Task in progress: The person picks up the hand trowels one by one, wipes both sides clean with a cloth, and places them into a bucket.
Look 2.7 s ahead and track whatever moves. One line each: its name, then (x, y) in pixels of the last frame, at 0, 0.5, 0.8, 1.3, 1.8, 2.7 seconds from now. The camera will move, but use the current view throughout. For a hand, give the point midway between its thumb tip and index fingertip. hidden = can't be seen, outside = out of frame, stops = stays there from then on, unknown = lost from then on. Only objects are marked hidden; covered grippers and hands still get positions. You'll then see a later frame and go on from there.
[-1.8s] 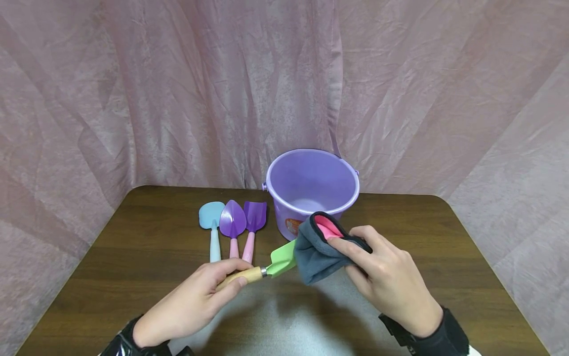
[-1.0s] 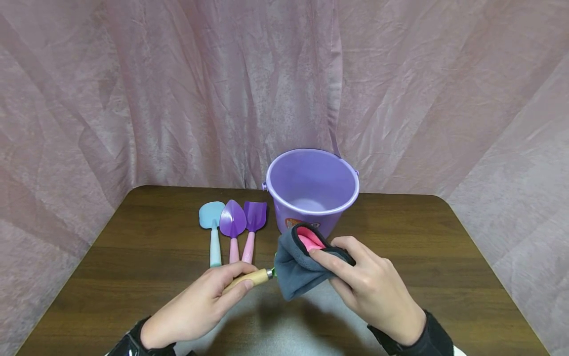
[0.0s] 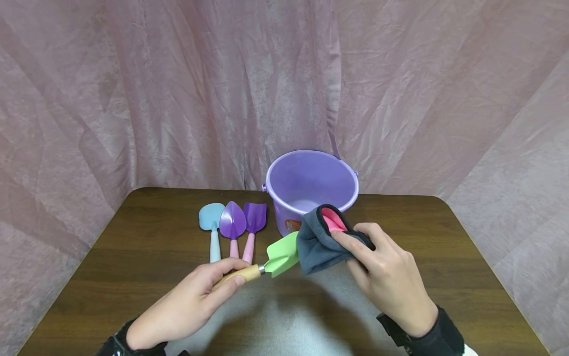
green trowel with wooden handle: (263, 268) (260, 265) (259, 262) (259, 257) (262, 255) (255, 208)
gray and pink cloth: (326, 239) (331, 236) (330, 236) (316, 247) (302, 269) (305, 274)
left hand: (247, 274) (244, 271) (243, 271) (245, 268) (246, 267) (240, 218)
right hand: (343, 242) (346, 241) (345, 241) (332, 253) (317, 267) (315, 270)

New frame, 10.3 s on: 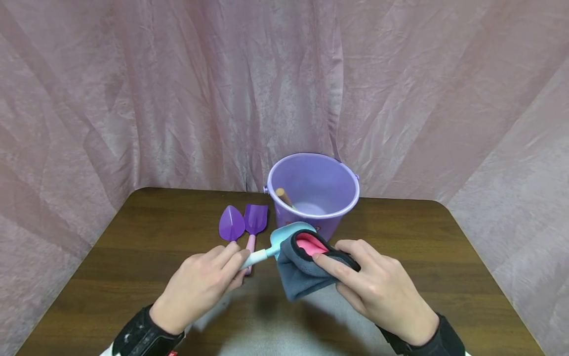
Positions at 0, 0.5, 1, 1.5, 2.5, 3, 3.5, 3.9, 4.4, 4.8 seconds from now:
light blue trowel: (265, 254) (279, 266) (282, 270) (278, 265) (281, 261) (282, 262) (281, 260) (279, 258) (276, 256) (275, 255)
gray and pink cloth: (308, 264) (312, 259) (317, 257) (328, 251) (327, 251) (317, 255) (315, 256) (326, 252) (335, 249) (336, 248)
left hand: (243, 259) (255, 265) (262, 268) (258, 265) (261, 264) (262, 266) (261, 263) (259, 262) stops
right hand: (327, 262) (325, 256) (328, 252) (339, 247) (337, 253) (330, 256) (330, 257) (334, 253) (342, 249) (344, 248)

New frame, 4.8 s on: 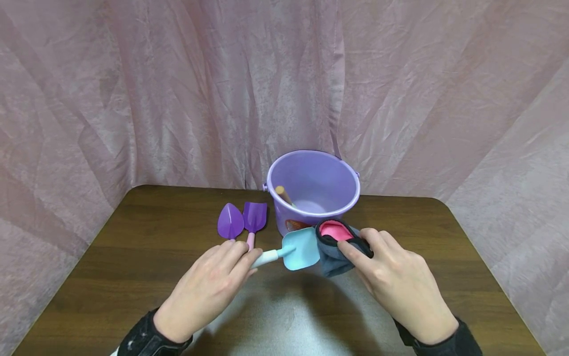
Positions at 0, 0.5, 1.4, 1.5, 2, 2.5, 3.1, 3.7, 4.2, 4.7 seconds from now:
light blue trowel: (276, 255) (281, 258) (279, 254) (278, 254) (276, 253) (275, 254) (281, 260) (286, 267) stops
gray and pink cloth: (338, 247) (322, 259) (313, 259) (313, 259) (326, 255) (338, 246) (341, 241) (330, 247) (320, 253) (314, 257)
left hand: (257, 258) (262, 263) (259, 259) (259, 259) (256, 259) (256, 260) (261, 264) (266, 272) stops
right hand: (346, 247) (330, 260) (326, 263) (326, 263) (333, 256) (345, 247) (348, 245) (339, 248) (330, 253) (325, 257)

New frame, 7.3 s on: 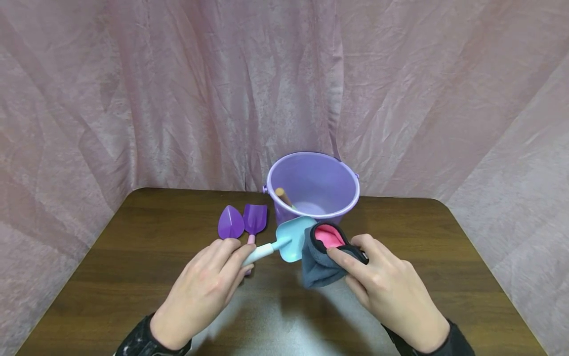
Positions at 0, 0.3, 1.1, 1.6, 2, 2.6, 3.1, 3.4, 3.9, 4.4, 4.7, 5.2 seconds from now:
light blue trowel: (271, 248) (273, 251) (273, 252) (273, 252) (274, 251) (273, 253) (274, 252) (275, 254) (277, 257) (285, 259) stops
gray and pink cloth: (326, 254) (317, 263) (302, 280) (309, 276) (326, 258) (349, 233) (356, 223) (353, 225) (341, 234) (325, 248) (317, 257) (318, 263)
left hand: (252, 255) (255, 257) (254, 260) (254, 262) (252, 265) (253, 266) (252, 265) (252, 265) (254, 268) (262, 274) (263, 274) (258, 269)
right hand: (336, 258) (324, 265) (313, 278) (320, 272) (342, 256) (367, 237) (371, 231) (368, 233) (354, 240) (339, 250) (328, 256) (326, 260)

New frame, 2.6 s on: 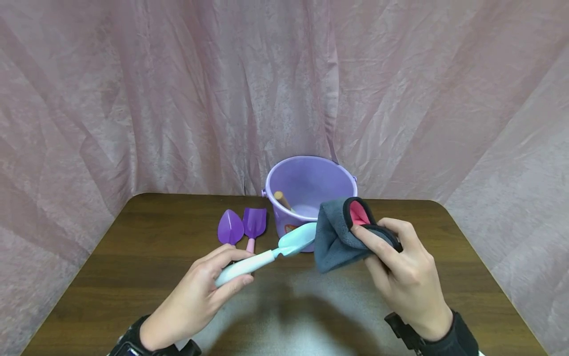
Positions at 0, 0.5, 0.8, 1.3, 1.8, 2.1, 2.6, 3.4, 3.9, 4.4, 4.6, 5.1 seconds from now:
light blue trowel: (272, 255) (272, 255) (274, 257) (276, 260) (284, 261) (283, 262) (281, 260) (274, 255) (272, 251) (273, 253) (275, 253) (279, 254)
gray and pink cloth: (346, 234) (353, 225) (350, 227) (338, 236) (322, 250) (315, 259) (315, 265) (338, 242) (339, 241) (327, 253) (324, 257) (316, 264)
left hand: (252, 269) (251, 268) (251, 268) (253, 270) (260, 276) (262, 277) (257, 272) (251, 269) (247, 267) (252, 268) (254, 268) (258, 268)
right hand: (364, 238) (368, 233) (364, 235) (351, 242) (336, 252) (325, 257) (324, 261) (348, 243) (350, 244) (337, 251) (333, 255) (327, 263)

